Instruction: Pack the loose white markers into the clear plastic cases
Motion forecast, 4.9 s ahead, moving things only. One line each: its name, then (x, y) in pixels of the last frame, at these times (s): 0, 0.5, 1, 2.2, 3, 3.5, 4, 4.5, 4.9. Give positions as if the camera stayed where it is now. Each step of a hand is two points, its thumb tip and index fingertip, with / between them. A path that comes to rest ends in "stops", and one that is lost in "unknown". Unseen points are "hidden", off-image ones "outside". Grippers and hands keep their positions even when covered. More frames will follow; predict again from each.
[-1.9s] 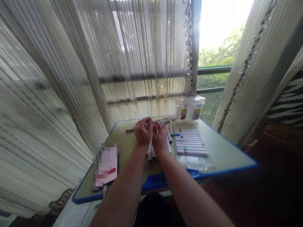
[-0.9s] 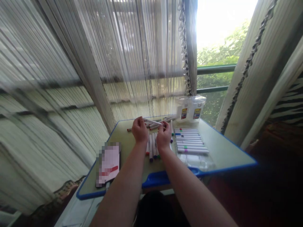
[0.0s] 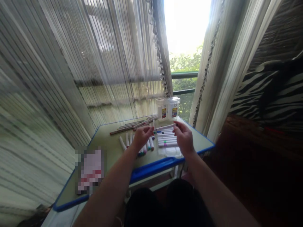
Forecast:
white marker: (165, 127) (173, 142) (174, 144) (175, 146) stops
left hand: (154, 128)/(154, 133) (167, 141)/(165, 143) (167, 148)/(167, 148) (165, 146)/(165, 147) (164, 145)/(163, 146) (160, 144)/(162, 146) (161, 146)/(161, 147) stops
right hand: (175, 125)/(173, 122) (182, 141)/(180, 140) (182, 143)/(180, 144) (184, 144)/(182, 144) (184, 144)/(183, 144) stops

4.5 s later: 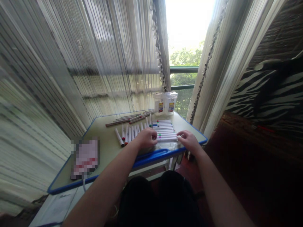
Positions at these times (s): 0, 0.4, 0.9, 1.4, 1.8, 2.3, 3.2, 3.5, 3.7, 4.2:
white marker with pink cap: hidden hidden hidden hidden hidden hidden hidden hidden (130, 132) (129, 118)
left hand: (155, 141)/(156, 141) (155, 140)/(155, 141) (154, 136)/(155, 136) (149, 130)/(151, 132) (119, 113)/(123, 111) (121, 122)/(125, 121) (125, 126)/(129, 126) (125, 126)/(129, 126) (124, 126)/(128, 125) (125, 126)/(128, 123)
right hand: (179, 138)/(176, 137) (179, 138)/(177, 138) (176, 136)/(174, 132) (175, 135)/(174, 133) (170, 128)/(168, 127) (135, 123)/(134, 121) (131, 126)/(131, 127) (131, 126)/(131, 128) (130, 127)/(130, 128) (131, 117)/(129, 116)

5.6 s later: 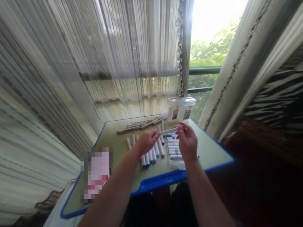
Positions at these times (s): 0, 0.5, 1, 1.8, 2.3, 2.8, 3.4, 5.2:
white marker with pink cap: (169, 131) (188, 154) (184, 156) (186, 157) (183, 161) stops
white marker with dark red cap: (147, 125) (147, 125) (147, 125) (147, 125) (147, 125) (147, 126) (150, 126) (155, 127)
left hand: (160, 134)/(157, 140) (179, 158)/(178, 160) (173, 158)/(176, 158) (170, 160)/(172, 159) (129, 131)/(127, 130) (130, 130)/(127, 130) (124, 135)/(123, 133) (158, 137)/(156, 132)
right hand: (180, 128)/(179, 123) (203, 158)/(199, 154) (201, 158)/(197, 156) (205, 162)/(200, 160) (155, 133)/(151, 133) (144, 125)/(143, 126) (143, 129)/(142, 130) (187, 127)/(184, 124)

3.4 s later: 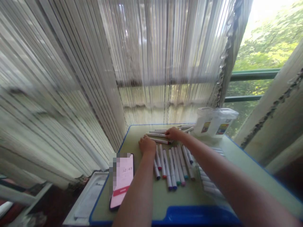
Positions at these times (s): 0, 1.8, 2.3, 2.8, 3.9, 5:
clear hinged plastic marker case: (210, 179) (210, 179) (210, 179) (224, 168) (224, 167) (219, 163)
white marker with dark red cap: (174, 134) (182, 137) stops
left hand: (148, 140)/(147, 138) (188, 151)/(185, 145) (221, 209)/(223, 169) (226, 203)/(217, 175) (232, 199)/(211, 178) (212, 157)/(201, 156)
right hand: (166, 137)/(165, 137) (222, 143)/(217, 138) (222, 143)/(219, 137) (224, 145)/(220, 139) (225, 150)/(221, 142) (231, 153)/(227, 145)

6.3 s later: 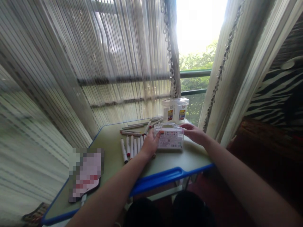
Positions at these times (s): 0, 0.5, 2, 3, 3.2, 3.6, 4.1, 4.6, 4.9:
white marker with pink cap: (188, 157) (188, 157) (188, 157) (184, 160) (183, 161) (183, 161) (183, 162) (183, 160) (181, 159)
clear hinged plastic marker case: (169, 138) (171, 139) (176, 147) stops
left hand: (160, 132)/(158, 129) (162, 140)/(159, 134) (166, 145)/(166, 142) (167, 157)/(168, 157) (167, 157)/(167, 157) (168, 158)/(167, 158) (169, 160)/(166, 160) (169, 157)/(167, 160) (168, 154)/(167, 158)
right hand: (182, 131)/(181, 128) (183, 130)/(182, 127) (190, 145)/(188, 145) (192, 157)/(190, 158) (192, 157)/(190, 158) (192, 157)/(190, 159) (194, 162)/(194, 163) (194, 160)/(193, 161) (193, 160)/(192, 161)

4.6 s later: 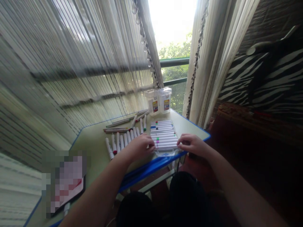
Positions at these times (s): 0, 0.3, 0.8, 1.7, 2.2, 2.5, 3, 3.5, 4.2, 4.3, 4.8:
left hand: (155, 148)/(153, 151) (154, 145)/(154, 149) (155, 148)/(156, 150) (155, 146)/(155, 148) (151, 142)/(156, 139) (147, 142)/(155, 141) (155, 140)/(155, 132) (174, 134)/(164, 126) (169, 133)/(165, 134) stops
right hand: (178, 146)/(178, 147) (177, 146)/(176, 147) (176, 144)/(176, 146) (180, 132)/(179, 135) (181, 130)/(180, 133) (180, 132)/(179, 134) (172, 111)/(173, 110) (166, 117)/(164, 113) (166, 114)/(165, 114) (166, 113)/(165, 113) (170, 110)/(164, 113)

